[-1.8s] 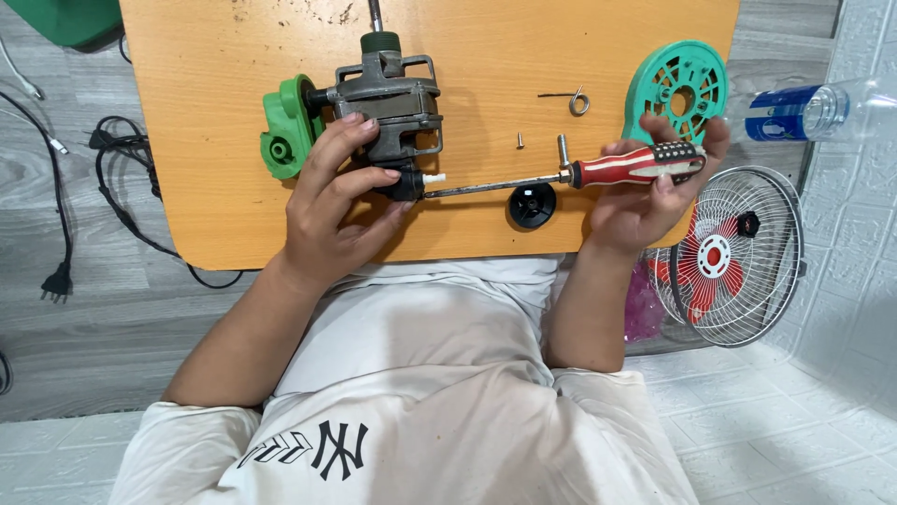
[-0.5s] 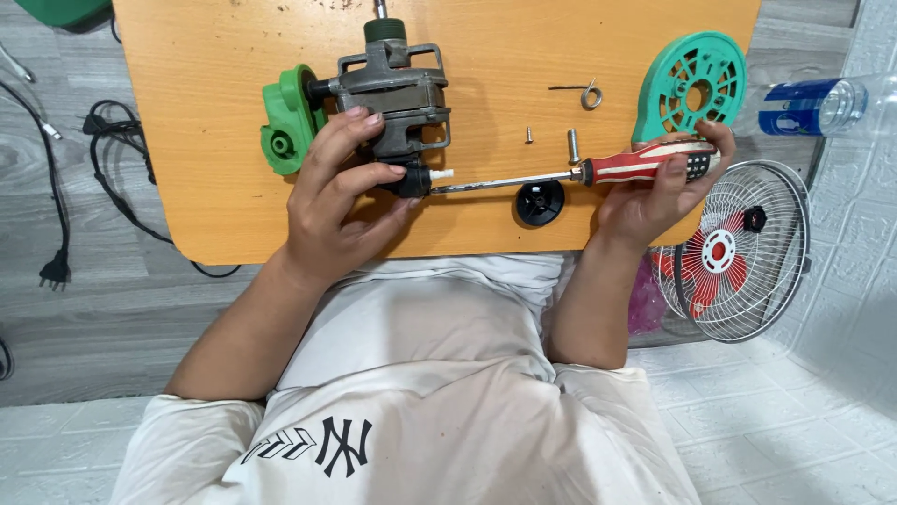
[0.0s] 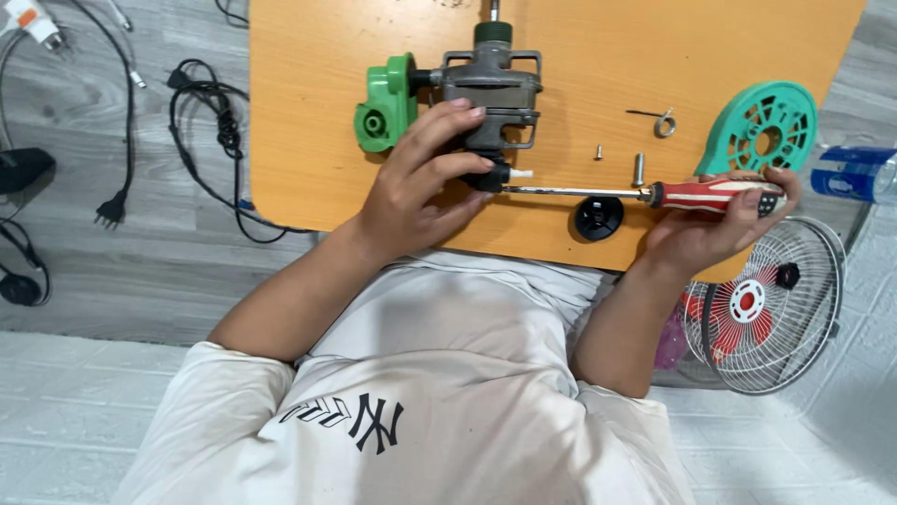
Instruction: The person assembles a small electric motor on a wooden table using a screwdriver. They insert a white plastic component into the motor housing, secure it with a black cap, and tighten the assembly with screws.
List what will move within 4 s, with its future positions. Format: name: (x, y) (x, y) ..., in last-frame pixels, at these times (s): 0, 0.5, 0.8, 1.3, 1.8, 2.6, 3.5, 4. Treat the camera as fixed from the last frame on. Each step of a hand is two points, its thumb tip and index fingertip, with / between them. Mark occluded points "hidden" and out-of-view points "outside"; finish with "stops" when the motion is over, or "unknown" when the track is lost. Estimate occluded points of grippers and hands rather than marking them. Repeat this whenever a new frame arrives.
electric motor with green bracket: (485, 98) (482, 100) (483, 98) (483, 101) (482, 117) (484, 111) (477, 127) (478, 125)
stars-and-stripes screwdriver: (683, 196) (676, 195) (672, 189) (669, 196) (667, 207) (671, 201) (790, 343) (787, 332)
left hand: (495, 188)/(489, 163) (491, 187)/(485, 165) (492, 186)/(482, 163) (491, 187)/(479, 169) (491, 192)/(479, 175) (487, 194)/(482, 179) (457, 179)/(473, 170) (464, 177)/(477, 168)
right hand: (755, 190)/(778, 173) (748, 193)/(766, 175) (732, 197)/(785, 164) (746, 211)/(772, 183) (765, 230)/(752, 196) (735, 222)/(796, 185) (884, 399)/(883, 364) (872, 383)/(874, 356)

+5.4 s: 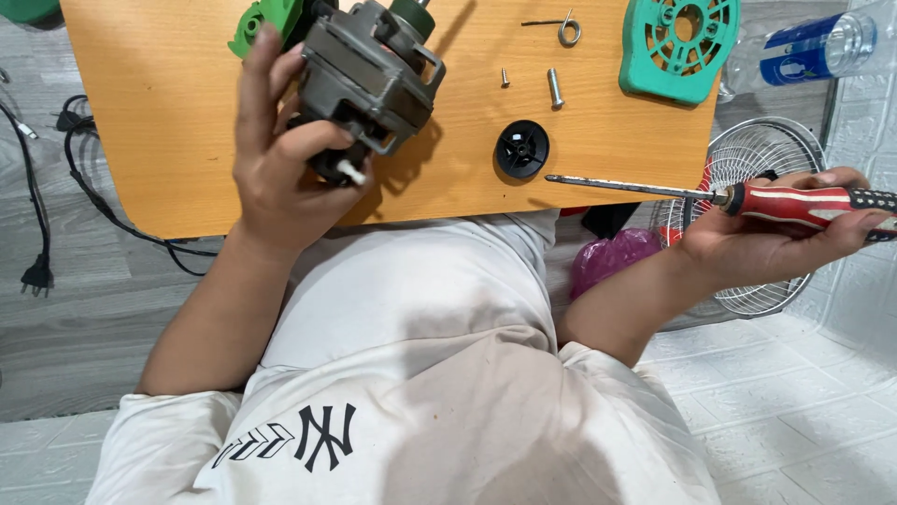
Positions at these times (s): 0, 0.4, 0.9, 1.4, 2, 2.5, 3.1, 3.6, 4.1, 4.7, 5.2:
electric motor with green bracket: (364, 77) (274, 71) (223, 56) (210, 90) (124, 115) (123, 99) (213, 69) (225, 38) (239, 22) (235, 23) (231, 29)
stars-and-stripes screwdriver: (764, 202) (755, 192) (747, 189) (744, 191) (781, 156) (672, 49) (630, 59) (610, 82) stops
green plastic motor cover: hidden hidden hidden hidden hidden hidden hidden hidden hidden (697, 91) (843, 161)
left hand: (384, 132)/(348, 125) (322, 156)/(211, 138) (215, 138)/(133, 54) (110, 89)/(215, 49) (129, 128)/(180, 51) (122, 139)/(163, 41) (156, 68)/(207, 12) (166, 74)/(196, 40) (167, 89)/(187, 60) (169, 71)/(201, 25) (168, 68)/(205, 21)
right hand: (869, 225)/(863, 193) (859, 209)/(851, 173) (851, 205)/(896, 163) (841, 206)/(865, 168) (855, 199)/outside (661, 97)/(720, 124) (596, 110)/(615, 114) (758, 175)/(781, 169) (704, 167)/(735, 150) (659, 80)/(730, 68) (739, 168)/(789, 215)

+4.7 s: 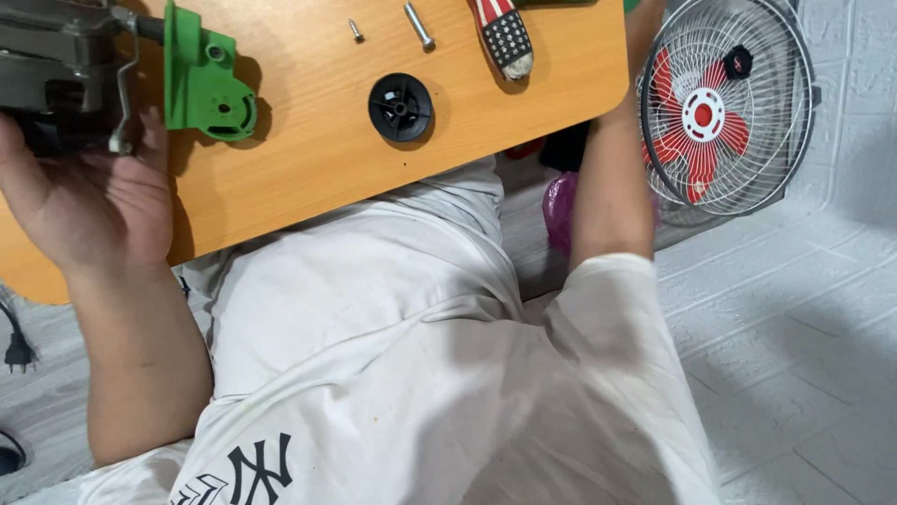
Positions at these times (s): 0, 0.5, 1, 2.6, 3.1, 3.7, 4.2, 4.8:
electric motor with green bracket: (70, 59) (68, 66) (43, 100) (11, 124) (14, 114) (23, 120) stops
green plastic motor cover: (632, 6) (800, 43) (694, 234) hidden outside hidden hidden hidden
round black cap: (399, 108) (399, 108) (399, 108) (399, 108) (399, 108) (381, 157) (408, 219) (415, 203)
left hand: (1, 128)/(40, 70) (2, 125)/(43, 64) outside/(42, 74) outside/(0, 92) outside outside outside outside/(8, 78)
right hand: (592, 5)/outside (694, 79)/(755, 117) (699, 132)/(712, 115) unknown

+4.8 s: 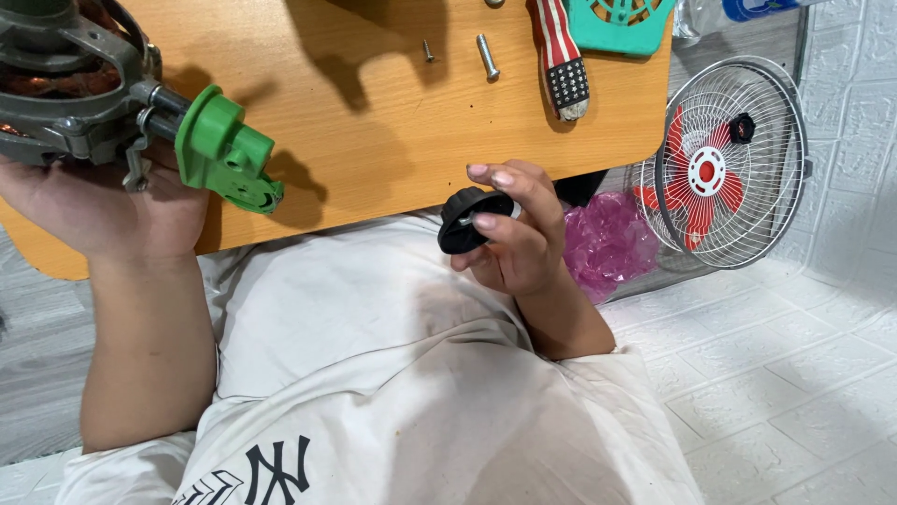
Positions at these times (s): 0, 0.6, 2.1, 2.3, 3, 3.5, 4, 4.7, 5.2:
electric motor with green bracket: (77, 81) (96, 75) (100, 91) (97, 91) (105, 89) (108, 88) (102, 81) (60, 100) (27, 121)
round black cap: (474, 220) (443, 152) (432, 139) (437, 139) (421, 144) (415, 128) stops
small metal hex nut: (465, 222) hidden hidden hidden (444, 146) (480, 139) (485, 132) (493, 123) (493, 123)
left hand: outside/(64, 40) (29, 100)/(68, 69) (25, 106)/(66, 77) (27, 107)/(68, 101) (30, 109)/(70, 83) (30, 105)/(72, 82) (40, 109)/(93, 46) outside/(70, 54) (5, 160)/(109, 73)
right hand: (447, 253)/(477, 217) (423, 185)/(445, 133) (467, 142)/(463, 124) (470, 142)/(465, 116) (454, 150)/(462, 137) (487, 149)/(492, 130) (415, 161)/(447, 103) (452, 141)/(473, 98) (490, 168)/(509, 147)

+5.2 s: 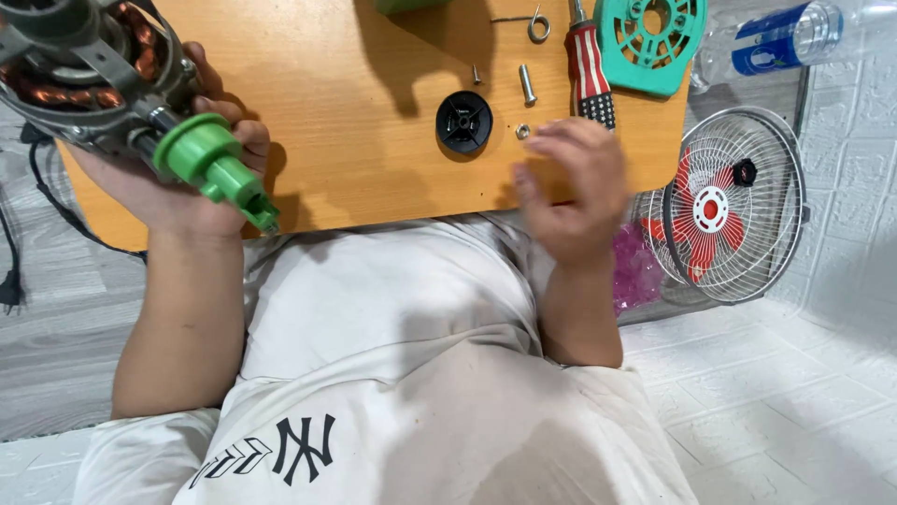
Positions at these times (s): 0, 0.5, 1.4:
electric motor with green bracket: (95, 73) (129, 79) (139, 61)
left hand: (67, 108)/(177, 39) (79, 96)/(144, 38) (53, 90)/(117, 0)
right hand: (516, 163)/(536, 144) (711, 195)/(725, 183) (626, 13)/outside

